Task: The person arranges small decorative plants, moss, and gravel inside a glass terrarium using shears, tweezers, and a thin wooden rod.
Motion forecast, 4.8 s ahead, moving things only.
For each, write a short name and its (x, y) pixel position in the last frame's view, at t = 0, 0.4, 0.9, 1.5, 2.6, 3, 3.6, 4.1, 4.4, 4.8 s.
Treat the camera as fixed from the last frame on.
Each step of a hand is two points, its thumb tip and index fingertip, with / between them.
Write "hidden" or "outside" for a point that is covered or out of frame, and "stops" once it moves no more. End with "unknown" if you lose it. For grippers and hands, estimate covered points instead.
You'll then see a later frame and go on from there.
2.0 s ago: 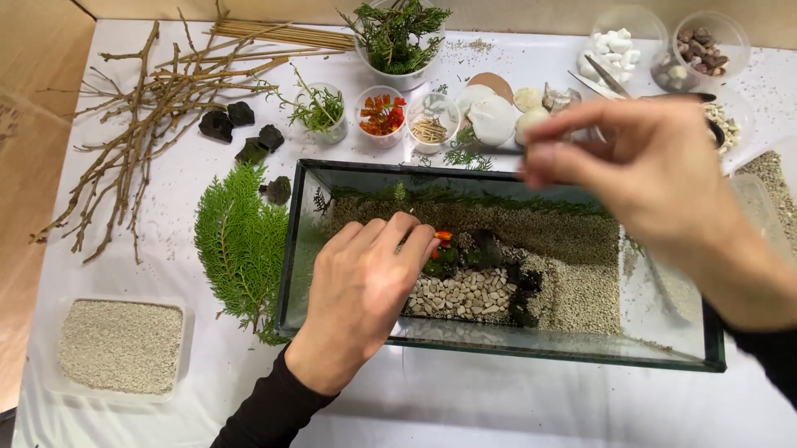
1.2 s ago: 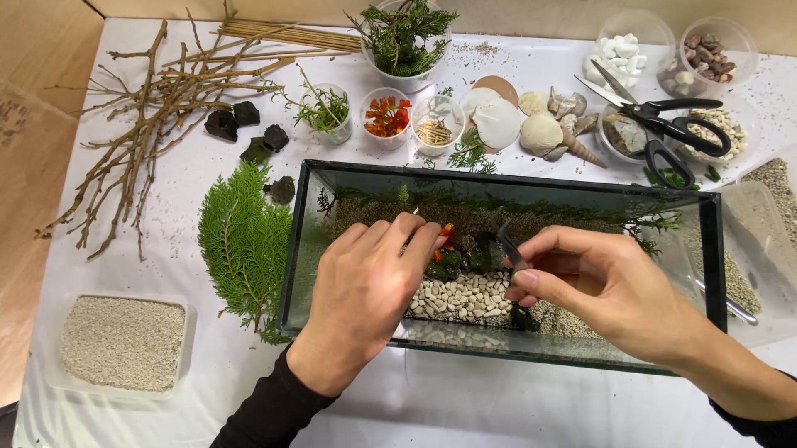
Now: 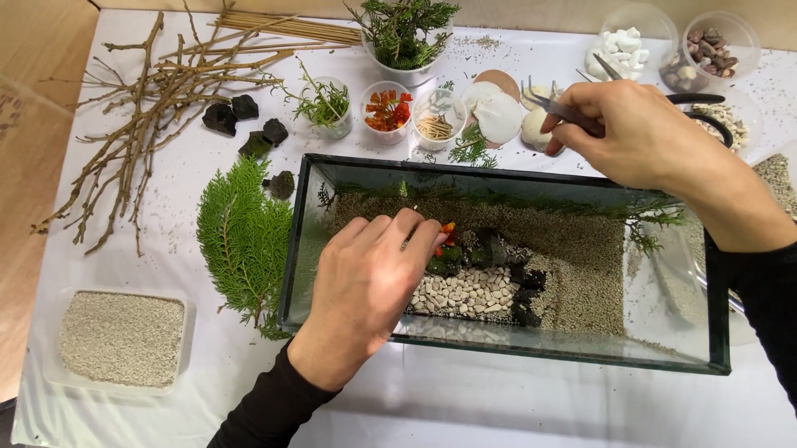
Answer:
curved metal tweezers: (573, 116) (586, 109) (528, 243) (500, 248) stops
left hand: (429, 234)/(424, 240) (433, 237)/(423, 242) (428, 237)/(422, 245) (435, 236)/(420, 248) (438, 236)/(422, 245) (436, 237)/(432, 229) (433, 236)/(417, 244) (433, 237)/(418, 243) (436, 239)/(419, 241) (401, 240)/(419, 240)
right hand: (563, 129)/(550, 136) (558, 110)/(553, 110) (520, 257)/(501, 226) (495, 257)/(482, 233) (494, 253)/(477, 234) (497, 251)/(480, 234) (491, 257)/(477, 236) stops

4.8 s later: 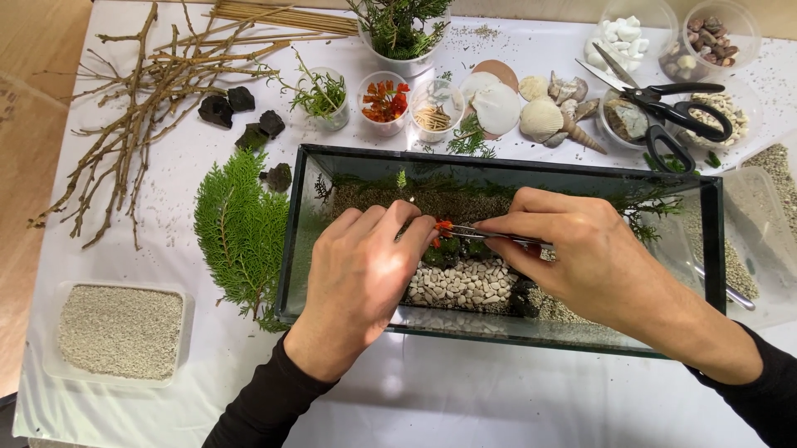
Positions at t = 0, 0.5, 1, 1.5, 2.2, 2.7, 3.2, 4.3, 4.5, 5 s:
curved metal tweezers: (496, 235) (496, 235) (429, 229) hidden hidden hidden hidden hidden hidden hidden
small orange-red flower piece: (443, 227) (444, 225) (394, 223) (345, 209) hidden hidden hidden hidden hidden hidden
left hand: (401, 231)/(419, 231) (426, 225)/(418, 234) (345, 191)/(335, 180) (329, 198)/(317, 161) (330, 200)/(321, 162) (335, 201)/(324, 163) stops
right hand: (489, 243)/(474, 222) (490, 242)/(474, 223) (438, 237)/(428, 226) (408, 224)/(400, 238) (385, 213)/(394, 224) (385, 220)/(395, 229) stops

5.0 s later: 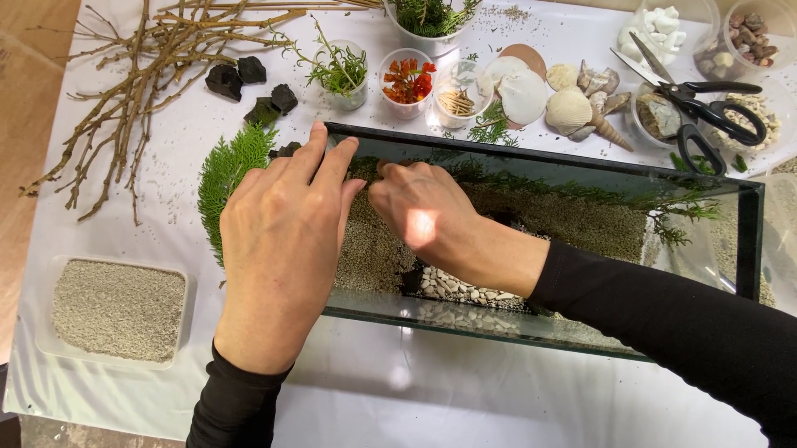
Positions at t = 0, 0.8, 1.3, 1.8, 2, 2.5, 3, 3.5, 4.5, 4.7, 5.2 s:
right hand: (395, 204)/(407, 220) (394, 205)/(408, 219) (394, 203)/(409, 219) (399, 197)/(413, 216) (389, 209)/(408, 228) (397, 212)/(403, 227) (456, 202)/(442, 216) (503, 233)/(497, 228) (451, 249)/(465, 231) (457, 242)/(467, 233) (459, 234)/(464, 234)

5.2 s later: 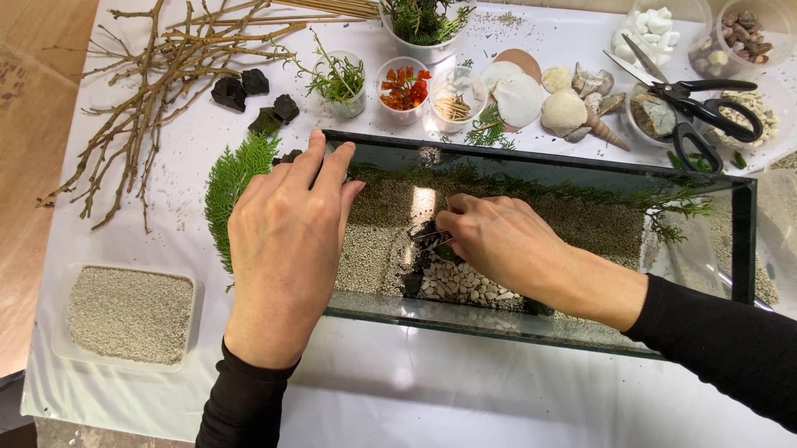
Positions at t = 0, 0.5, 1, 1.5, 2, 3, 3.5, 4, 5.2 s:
curved metal tweezers: (433, 236) (433, 235) (431, 235) (431, 232) (489, 206) (482, 210) (479, 196) (479, 206) (480, 214)
small orange-red flower piece: hidden hidden hidden hidden hidden (447, 232) (407, 195) (418, 194) (410, 200)
left hand: (359, 185)/(346, 148) (357, 185)/(347, 149) (357, 187)/(346, 148) (360, 185)/(347, 151) (419, 218)/(415, 190) (438, 233)/(433, 232) (396, 192)/(391, 191) (404, 196)/(395, 201) (397, 198)/(390, 205)
right hand: (457, 235)/(462, 235) (462, 232)/(466, 237) (450, 248)/(454, 229) (461, 227)/(459, 230) (473, 224)/(465, 209) (455, 240)/(463, 229) (458, 210)/(445, 200) (462, 217)/(452, 194) (456, 216)/(450, 193)

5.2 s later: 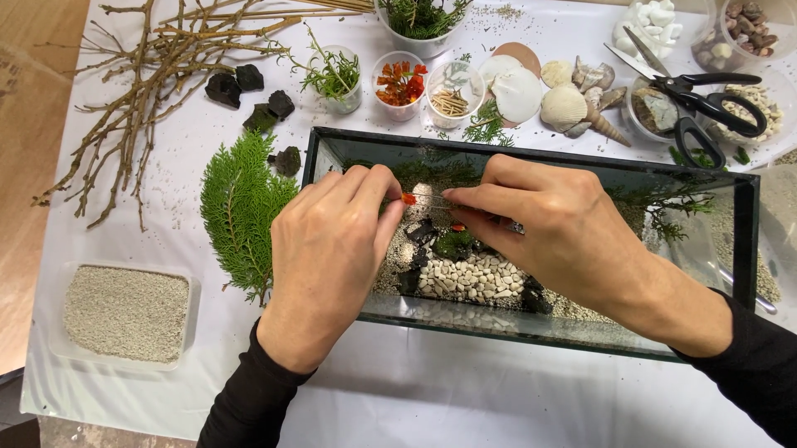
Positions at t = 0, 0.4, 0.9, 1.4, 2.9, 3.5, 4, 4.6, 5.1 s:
curved metal tweezers: (479, 213) (480, 213) (443, 205) (441, 204) hidden hidden hidden (454, 212) (433, 206)
small orange-red flower piece: (408, 199) (405, 199) (407, 200) (406, 199) (363, 188) (357, 187) (356, 186) (402, 212) (402, 204)
left hand: (395, 196)/(387, 204) (393, 198)/(386, 203) (394, 197)/(385, 205) (398, 201)/(386, 203) (347, 174)/(338, 132) (348, 178)/(336, 133) (346, 177)/(336, 134) (386, 223)/(370, 181) (367, 181)/(362, 174)
right hand: (455, 215)/(448, 192) (456, 211)/(450, 194) (452, 210)/(447, 193) (453, 210)/(448, 193) (411, 206)/(406, 204) (397, 203)/(396, 196) (405, 198)/(398, 200) (437, 220)/(440, 202) (440, 220)/(444, 208)

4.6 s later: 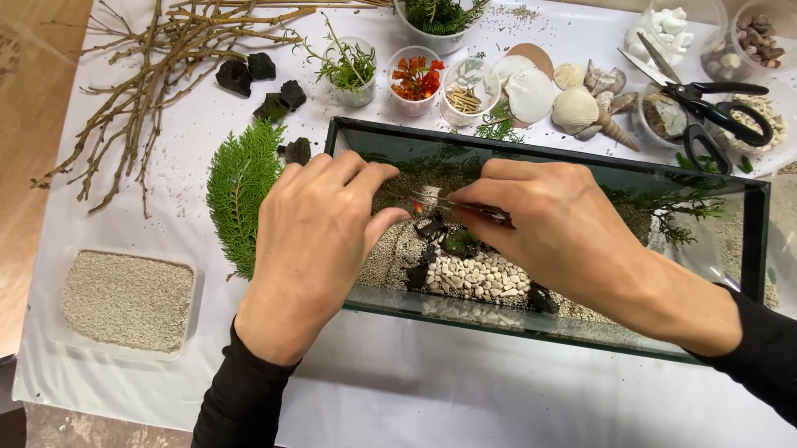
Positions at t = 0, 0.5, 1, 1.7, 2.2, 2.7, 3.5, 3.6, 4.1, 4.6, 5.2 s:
curved metal tweezers: (471, 208) (447, 202) hidden hidden (466, 186) (473, 195) (476, 192) (476, 192) (480, 181) (481, 188) (498, 198)
small orange-red flower piece: (418, 207) (416, 199) hidden hidden hidden hidden hidden hidden hidden (441, 191) (443, 188)
left hand: (401, 217)/(387, 174) (386, 174)/(382, 166) (379, 167)/(375, 157) (377, 168)/(374, 155) (402, 182)/(400, 167) (422, 202)/(418, 177) (441, 208)/(429, 204) (443, 204)/(428, 205) (436, 193)/(425, 198) (426, 193)/(422, 191) (430, 188)/(422, 192)
right hand: (453, 216)/(457, 198) (454, 217)/(458, 205) (423, 204)/(417, 202) (423, 202)/(417, 210) (456, 195)/(455, 187) (456, 211)/(454, 210) (447, 206)/(459, 212) (447, 206)/(460, 212) (455, 195)/(452, 194) (456, 201)/(452, 184) (502, 212)/(478, 181)

